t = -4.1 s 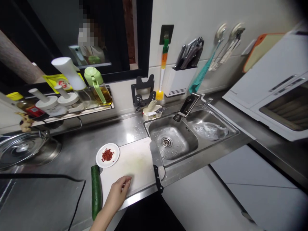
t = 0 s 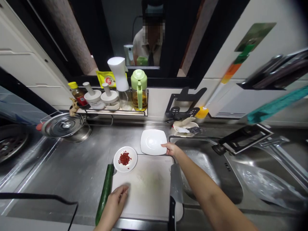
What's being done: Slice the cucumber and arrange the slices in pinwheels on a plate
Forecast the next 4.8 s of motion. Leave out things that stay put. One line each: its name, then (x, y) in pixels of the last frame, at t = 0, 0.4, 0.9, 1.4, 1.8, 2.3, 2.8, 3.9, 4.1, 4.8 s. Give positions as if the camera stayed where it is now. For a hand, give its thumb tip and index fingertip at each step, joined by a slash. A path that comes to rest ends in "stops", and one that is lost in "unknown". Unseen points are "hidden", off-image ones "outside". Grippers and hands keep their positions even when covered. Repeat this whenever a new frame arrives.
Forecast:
green cucumber: (105, 192) (105, 192) (105, 192) (105, 185) (112, 197) (140, 201) (139, 198) (142, 198) stops
black-handled kitchen knife: (175, 191) (175, 191) (175, 191) (174, 187) (177, 190) (163, 189) (162, 188) (164, 199) (164, 199) (163, 196)
left hand: (127, 191)/(129, 189) (127, 190)/(130, 188) (120, 189)/(123, 186) (111, 179)/(103, 176) (118, 191)/(115, 184) (146, 198)/(149, 187) (153, 188)/(154, 184) (155, 191)/(159, 187) stops
right hand: (161, 146)/(159, 142) (160, 147)/(159, 144) (160, 148)/(163, 145) (169, 198)/(171, 194) (175, 207)/(175, 198) (171, 212)/(166, 199) (169, 204)/(166, 196) (186, 230)/(170, 209) (186, 230)/(170, 209) (185, 226)/(169, 207)

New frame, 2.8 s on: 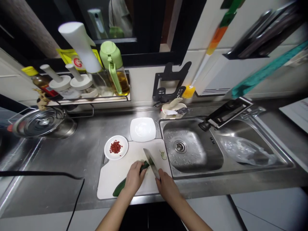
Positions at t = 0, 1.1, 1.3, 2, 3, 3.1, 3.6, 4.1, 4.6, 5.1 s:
black-handled kitchen knife: (154, 167) (156, 176) (156, 176) (155, 174) (150, 166) (149, 166) (156, 175) (157, 177) (157, 176) (154, 172)
right hand: (160, 179)/(158, 173) (175, 197)/(161, 183) (175, 197)/(161, 183) (174, 194)/(161, 181) (162, 180)/(155, 174) (162, 179)/(155, 174) (174, 194)/(162, 183) (175, 196)/(163, 185) (175, 195)/(162, 184) (171, 189)/(160, 181)

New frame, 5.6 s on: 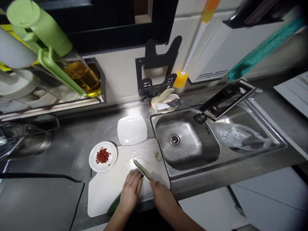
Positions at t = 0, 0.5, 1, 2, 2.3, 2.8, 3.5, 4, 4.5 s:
black-handled kitchen knife: (144, 172) (151, 182) (151, 183) (145, 173) (143, 170) (149, 178) (150, 181) (146, 175) (144, 171)
right hand: (159, 188)/(151, 181) (171, 202)/(158, 191) (172, 204)/(158, 192) (160, 191)/(152, 183) (157, 186)/(150, 179) (168, 199)/(157, 187) (170, 202)/(157, 190) (162, 193)/(154, 185) (158, 188)/(150, 179)

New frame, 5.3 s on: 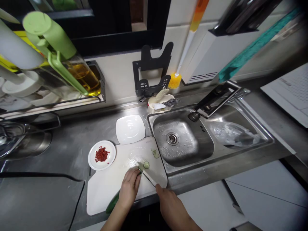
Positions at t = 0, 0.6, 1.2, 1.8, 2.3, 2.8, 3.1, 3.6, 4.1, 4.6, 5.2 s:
black-handled kitchen knife: (149, 179) (147, 176) (143, 170) (146, 171) (149, 179) (148, 177) (146, 174) (142, 168) (146, 171) (148, 176) (149, 178)
right hand: (168, 197)/(156, 188) (166, 195)/(154, 185) (157, 185)/(149, 177) (162, 187)/(153, 179) (167, 197)/(156, 188) (166, 195)/(154, 185) (162, 191)/(152, 182) (156, 184)/(148, 176) (161, 188)/(153, 179) (165, 194)/(155, 184) (167, 196)/(156, 186)

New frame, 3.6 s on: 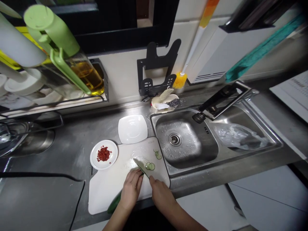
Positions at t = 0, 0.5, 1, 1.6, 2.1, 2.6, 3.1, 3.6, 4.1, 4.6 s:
black-handled kitchen knife: (144, 169) (148, 173) (150, 178) (151, 179) (147, 175) (144, 169) (147, 170) (149, 177) (150, 178) (146, 173)
right hand: (158, 186)/(150, 178) (163, 191)/(155, 181) (167, 197)/(157, 186) (169, 200)/(158, 188) (164, 194)/(154, 184) (157, 187)/(150, 178) (162, 188)/(155, 182) (166, 196)/(157, 189) (168, 198)/(157, 187) (162, 192)/(153, 183)

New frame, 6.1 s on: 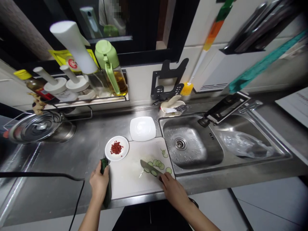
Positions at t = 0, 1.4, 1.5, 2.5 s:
black-handled kitchen knife: (154, 170) (166, 173) (168, 174) (163, 185)
round cucumber slice: hidden (161, 170) (162, 167) (150, 165)
left hand: (106, 166)/(100, 162) (160, 171)/(158, 165) (159, 168)/(157, 160) (146, 157)/(145, 152)
right hand: (167, 183)/(161, 179) (178, 188)/(169, 177) (179, 189)/(171, 179) (182, 205)/(172, 195)

